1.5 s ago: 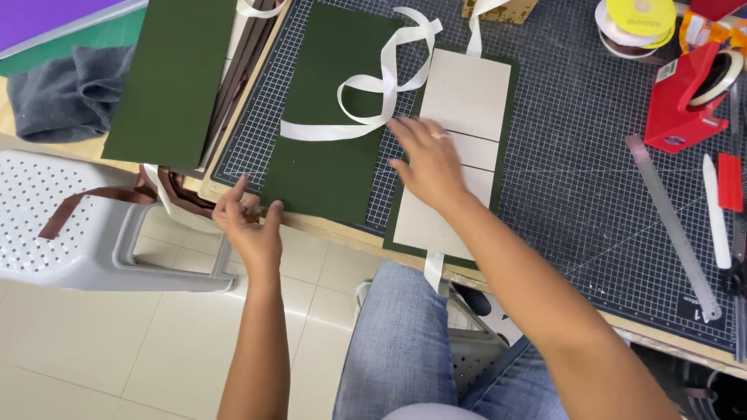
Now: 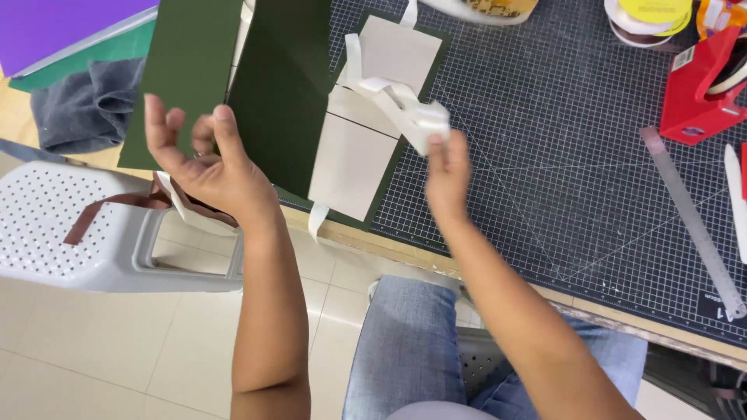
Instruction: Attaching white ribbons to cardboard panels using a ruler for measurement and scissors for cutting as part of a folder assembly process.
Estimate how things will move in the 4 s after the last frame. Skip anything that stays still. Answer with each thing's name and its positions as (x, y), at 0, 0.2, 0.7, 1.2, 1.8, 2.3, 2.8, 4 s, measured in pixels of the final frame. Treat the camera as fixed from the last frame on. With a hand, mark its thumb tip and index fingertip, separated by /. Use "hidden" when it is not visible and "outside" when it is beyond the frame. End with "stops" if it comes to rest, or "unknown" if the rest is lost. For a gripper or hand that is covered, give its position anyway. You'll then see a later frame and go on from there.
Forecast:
green cardboard folder panel: (284, 93) (325, 102) (536, 167) (573, 162) stops
white satin ribbon: (418, 117) (573, 135) outside outside (522, 204) (408, 101) (418, 146) (418, 146)
white satin ribbon: (397, 111) (527, 177) (657, 305) (653, 288) (622, 280) (622, 280) (622, 280) (610, 340)
steel ruler: (693, 222) (693, 222) (693, 222) (693, 222) (693, 222) (693, 222) (693, 222) (695, 242)
left hand: (223, 109)/(151, 110) (293, 110)/(231, 104) (549, 266)/(615, 264) (646, 333)/(665, 259) (476, 120)/(490, 117) (416, 77)/(429, 97) (529, 246)/(550, 195) (532, 296)/(552, 273)
right hand: (432, 136)/(429, 136) (592, 166)/(595, 158) outside outside (623, 277)/(623, 276) (596, 279)/(619, 250) (631, 264)/(642, 254) (691, 281)/(701, 274)

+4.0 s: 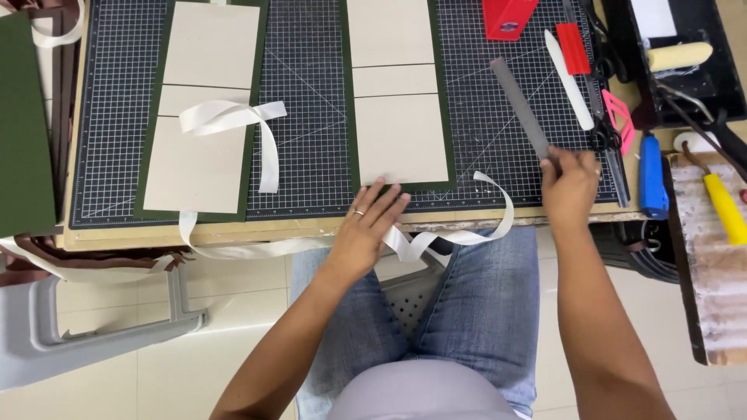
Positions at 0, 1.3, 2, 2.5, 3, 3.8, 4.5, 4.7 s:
white satin ribbon: (461, 237) (399, 221) (407, 216) (402, 213) (403, 215) stops
steel ruler: (531, 126) (504, 167) (502, 159) (499, 164) (501, 173) (504, 171) stops
left hand: (403, 224)/(410, 196) (399, 207)/(412, 178) (413, 201)/(419, 170) (402, 195)/(408, 165) (407, 200)/(417, 171) (410, 207)/(422, 181) stops
right hand: (547, 162)/(553, 153) (528, 183)/(522, 156) (451, 215)/(452, 175) (489, 174)/(491, 154) (489, 181)/(492, 164) (495, 179)/(491, 162) stops

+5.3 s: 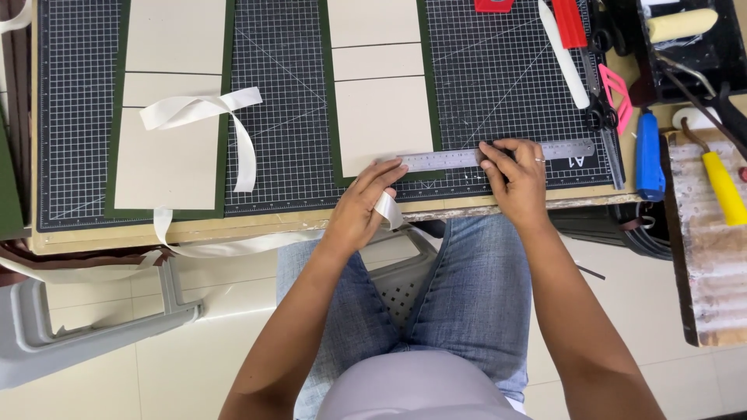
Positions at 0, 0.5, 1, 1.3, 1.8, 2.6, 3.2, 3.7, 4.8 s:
left hand: (393, 194)/(406, 169) (393, 194)/(406, 169) (391, 193)/(405, 169) (392, 191)/(406, 167) (393, 192)/(406, 166) (393, 191)/(407, 167) (392, 192)/(405, 168) (396, 195)/(407, 163) (383, 176)/(402, 156)
right hand: (485, 162)/(481, 145) (485, 162)/(480, 145) (485, 161)/(480, 145) (484, 161)/(480, 145) (485, 162)/(480, 146) (482, 161)/(477, 147) (483, 162)/(477, 146) (473, 178)/(466, 163) (397, 263)/(398, 258)

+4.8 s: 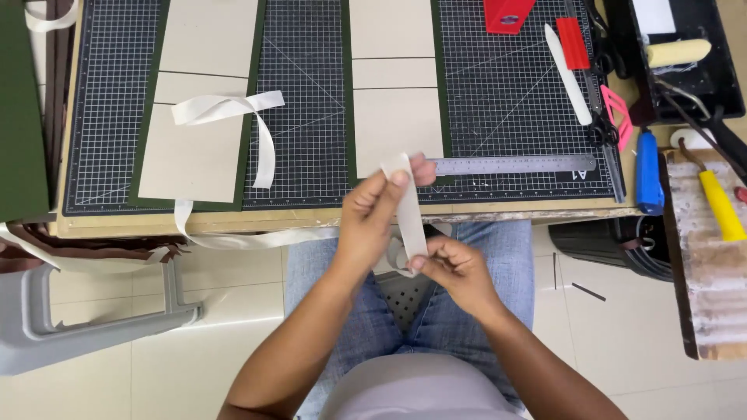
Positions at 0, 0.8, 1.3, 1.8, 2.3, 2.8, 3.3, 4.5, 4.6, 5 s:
white satin ribbon: (410, 216) (340, 168) (373, 225) (430, 256) (430, 245) (426, 228) (436, 221) (395, 227) (392, 231) (382, 238)
thin brown glue brush: (698, 128) (698, 128) (698, 128) (704, 129) outside (705, 4) (726, 5) (535, 258) (525, 270) (507, 282)
left hand: (404, 172)/(422, 156) (197, 108)/(199, 88) (315, 171)/(334, 160) (435, 254)/(457, 253) (432, 234)/(451, 234) (429, 220)/(449, 223) (441, 219)/(457, 217) (402, 237)/(404, 206) (399, 243)/(400, 212) (388, 249)/(390, 217)
right hand: (409, 261)/(410, 256) (502, 238)/(496, 219) (509, 262)/(499, 239) (734, 130)/(695, 130) outside outside/(703, 3) outside/(708, 6) (499, 243)/(478, 231) (483, 251)/(466, 240) (469, 262)/(454, 247)

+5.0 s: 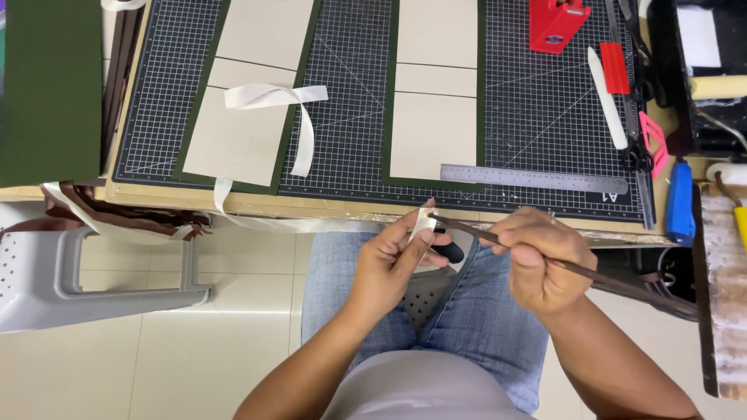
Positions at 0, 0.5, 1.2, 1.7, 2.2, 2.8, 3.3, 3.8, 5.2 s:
thin brown glue brush: (563, 264) (542, 240) (550, 232) (558, 239) (569, 235) (557, 235) (545, 222) (535, 219) outside
right hand: (516, 250)/(500, 237) (503, 229)/(487, 224) (513, 222)/(496, 218) (520, 229)/(503, 225) (529, 227)/(505, 221) (516, 226)/(496, 222) (508, 217)/(489, 213) (495, 217)/(479, 211) outside/(742, 149)

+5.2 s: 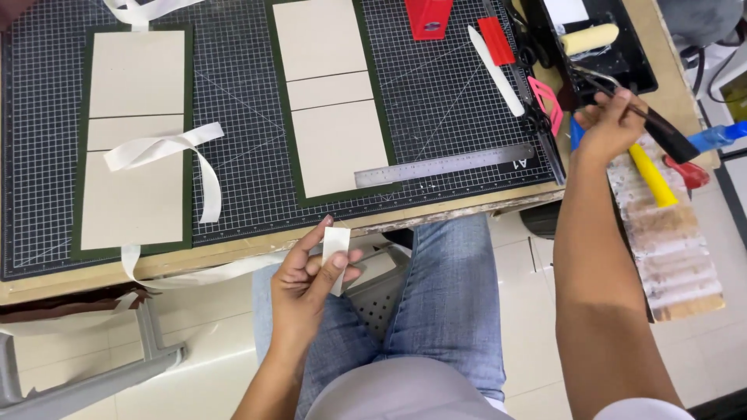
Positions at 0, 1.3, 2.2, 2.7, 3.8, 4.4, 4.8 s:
white satin ribbon: (336, 254) (367, 262) (351, 223) (352, 223) (352, 225) (357, 228) (351, 220)
thin brown glue brush: (624, 103) (590, 109) stops
left hand: (343, 261)/(326, 219) (368, 278)/(323, 216) (331, 206)/(316, 174) (338, 203)/(325, 171) (344, 206)/(331, 172) (354, 213)/(334, 173) (350, 213)/(324, 176)
right hand: (628, 92)/(620, 92) (353, 272)/(349, 269) (353, 208)/(361, 213) (353, 207)/(360, 211) (354, 207)/(360, 210) (365, 233)/(379, 226) (382, 215)/(377, 209)

